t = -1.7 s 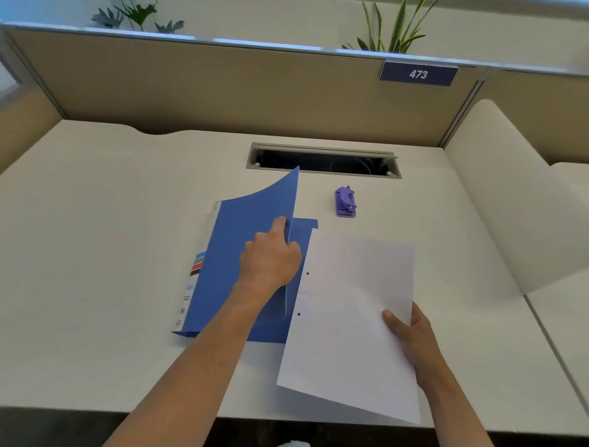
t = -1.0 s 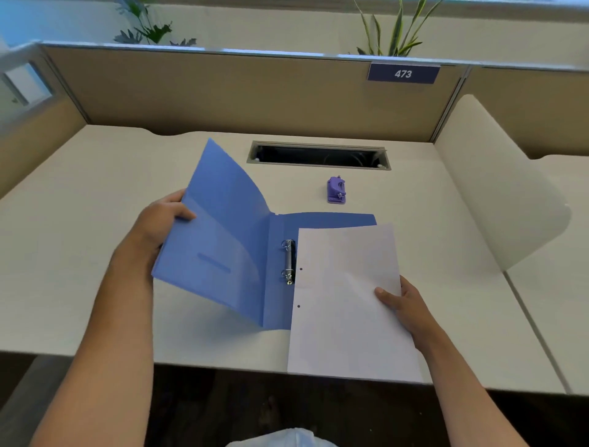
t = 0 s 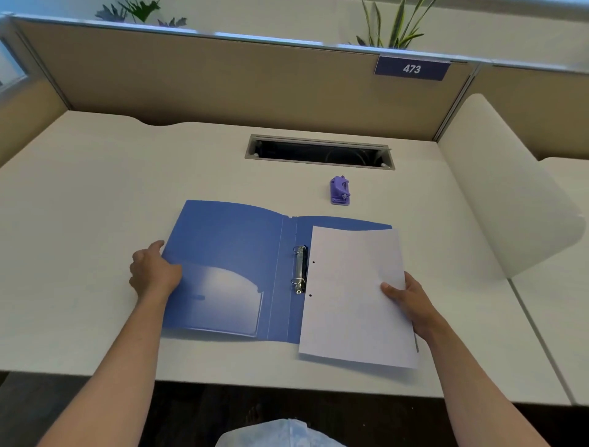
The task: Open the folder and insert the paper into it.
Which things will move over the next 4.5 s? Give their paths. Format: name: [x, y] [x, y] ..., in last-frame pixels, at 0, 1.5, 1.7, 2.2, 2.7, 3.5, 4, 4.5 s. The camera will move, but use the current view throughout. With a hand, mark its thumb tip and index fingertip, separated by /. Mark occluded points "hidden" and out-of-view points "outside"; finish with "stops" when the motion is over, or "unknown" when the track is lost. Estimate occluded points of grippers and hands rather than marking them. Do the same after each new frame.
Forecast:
white hole-punched paper sheets: [357, 293] [354, 276] [350, 274] [355, 274] stops
left hand: [171, 268]/[160, 246] [306, 266]/[303, 262] [304, 267]/[303, 262] [302, 267]/[299, 268] [304, 269]/[305, 263] [287, 269]/[289, 274] [296, 280]/[300, 281] [295, 275]/[298, 279]
right hand: [380, 285]/[381, 274] [377, 263]/[397, 251] [372, 265]/[393, 249] [338, 282]/[343, 269] [339, 283]/[344, 271] [338, 282]/[343, 270] [338, 280]/[343, 268] [308, 279]/[307, 281]

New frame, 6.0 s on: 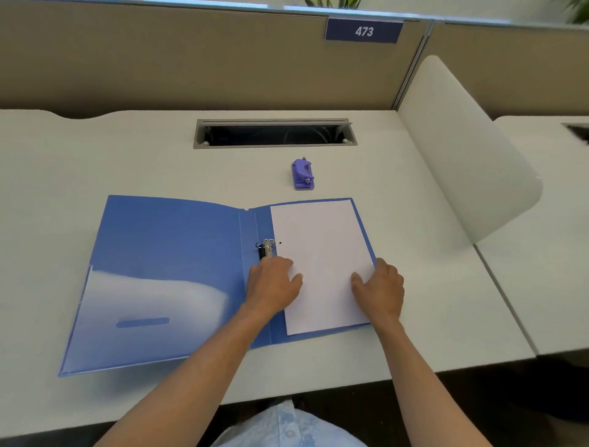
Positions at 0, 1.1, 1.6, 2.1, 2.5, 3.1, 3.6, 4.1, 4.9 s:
white hole-punched paper sheets: [322, 265] [323, 265] [324, 264] [323, 263] [328, 264] [330, 264] [335, 251] [322, 261] [324, 262]
left hand: [298, 270]/[291, 273] [294, 274]/[287, 276] [293, 275]/[288, 276] [292, 277]/[289, 276] [290, 277]/[291, 276] [268, 250]/[272, 251] [265, 236]/[270, 250] [264, 240]/[268, 249] [267, 242]/[267, 255]
right hand: [357, 274]/[378, 264] [350, 269]/[374, 269] [348, 265]/[370, 272] [344, 256]/[354, 267] [362, 267]/[363, 264] [361, 269]/[360, 265] [364, 260]/[360, 254] [354, 260]/[351, 253] [356, 258]/[352, 254]

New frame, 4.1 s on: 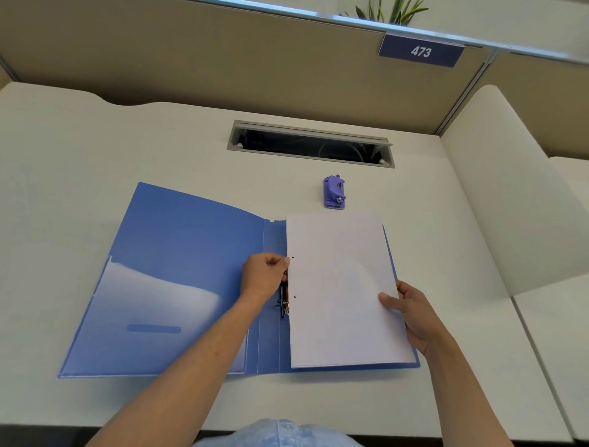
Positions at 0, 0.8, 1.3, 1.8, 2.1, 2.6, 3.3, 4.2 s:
left hand: [286, 259]/[289, 269] [289, 261]/[286, 274] [292, 280]/[290, 290] [292, 293]/[290, 295] [290, 299]/[288, 297] [292, 300]/[289, 297] stops
right hand: [378, 295]/[376, 287] [382, 295]/[378, 288] [383, 297]/[378, 291] [381, 301]/[377, 291] [383, 304]/[381, 297] [383, 306]/[383, 298] [384, 304]/[384, 294] [385, 300]/[383, 288]

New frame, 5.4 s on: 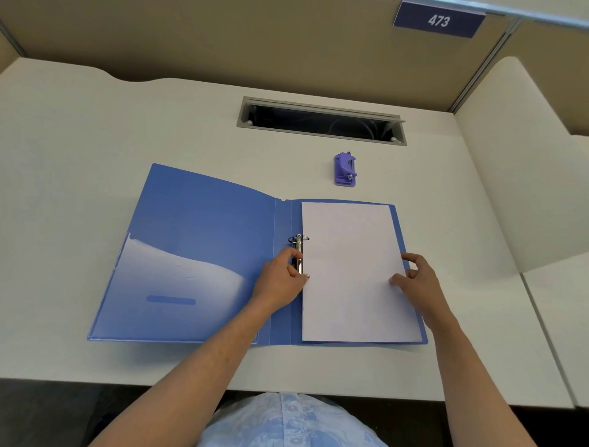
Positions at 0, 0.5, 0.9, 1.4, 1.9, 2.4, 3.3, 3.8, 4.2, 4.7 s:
left hand: [306, 275]/[304, 261] [302, 274]/[306, 266] [308, 272]/[288, 269] [312, 268]/[287, 280] [308, 266]/[292, 286] [288, 260]/[282, 267] [313, 256]/[303, 248] [306, 254]/[299, 254] [310, 244]/[301, 245] [321, 275]/[307, 254]
right hand: [393, 277]/[399, 257] [346, 276]/[344, 257] [323, 283]/[314, 271] [317, 282]/[318, 271] [316, 281]/[317, 271] [316, 281]/[316, 271] [314, 281]/[315, 269] [329, 295]/[332, 279] [361, 325]/[386, 309] [357, 316]/[394, 300]

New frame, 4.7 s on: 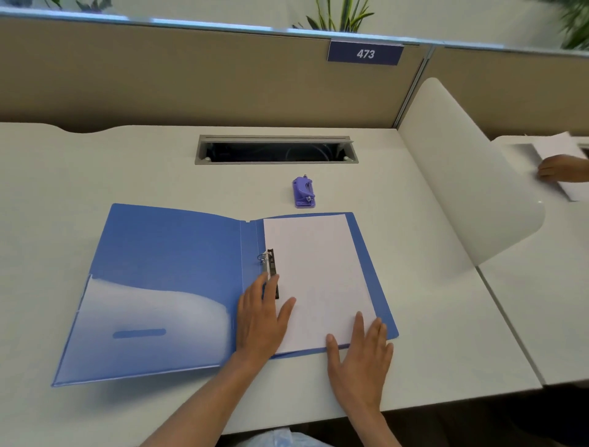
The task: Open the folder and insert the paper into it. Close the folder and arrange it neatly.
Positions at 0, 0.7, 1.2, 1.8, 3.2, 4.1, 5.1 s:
white hole-punched paper sheets: [316, 281] [314, 281] [306, 279] [270, 283] [264, 287] [262, 288] [268, 285]
left hand: [290, 299]/[274, 280] [289, 306]/[280, 287] [284, 282]/[273, 271] [199, 274]/[192, 263] [166, 287]/[164, 264] [167, 288]/[168, 275] [182, 279]/[174, 295]
right hand: [330, 334]/[363, 311] [329, 334]/[361, 309] [297, 317]/[326, 284] [237, 346]/[257, 295] [357, 315]/[380, 305] [359, 303]/[362, 303] [155, 367]/[173, 342]

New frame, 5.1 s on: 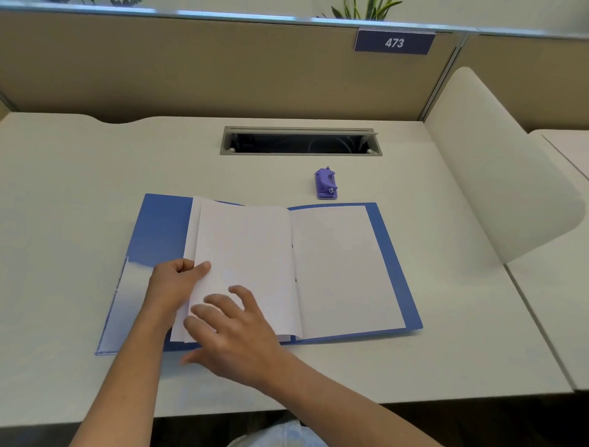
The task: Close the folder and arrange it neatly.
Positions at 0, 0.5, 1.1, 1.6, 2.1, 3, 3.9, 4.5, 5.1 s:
white hole-punched paper sheets: [291, 272] [288, 273] [288, 274] [289, 274] [287, 274] [231, 273] [233, 278] [237, 266] [267, 262]
left hand: [210, 262]/[202, 277] [191, 267]/[186, 271] [191, 271]/[180, 258] [192, 275]/[184, 265] [193, 277]/[186, 269] [170, 249]/[204, 271] [180, 276]/[159, 265] [150, 258]/[131, 251] [223, 209]/[227, 191]
right hand: [186, 342]/[202, 320] [348, 303]/[375, 289] [350, 306]/[396, 287] [353, 305]/[398, 285] [363, 284]/[381, 265] [216, 298]/[215, 271] [242, 342]/[254, 298] [247, 344]/[266, 285] [253, 343]/[276, 275]

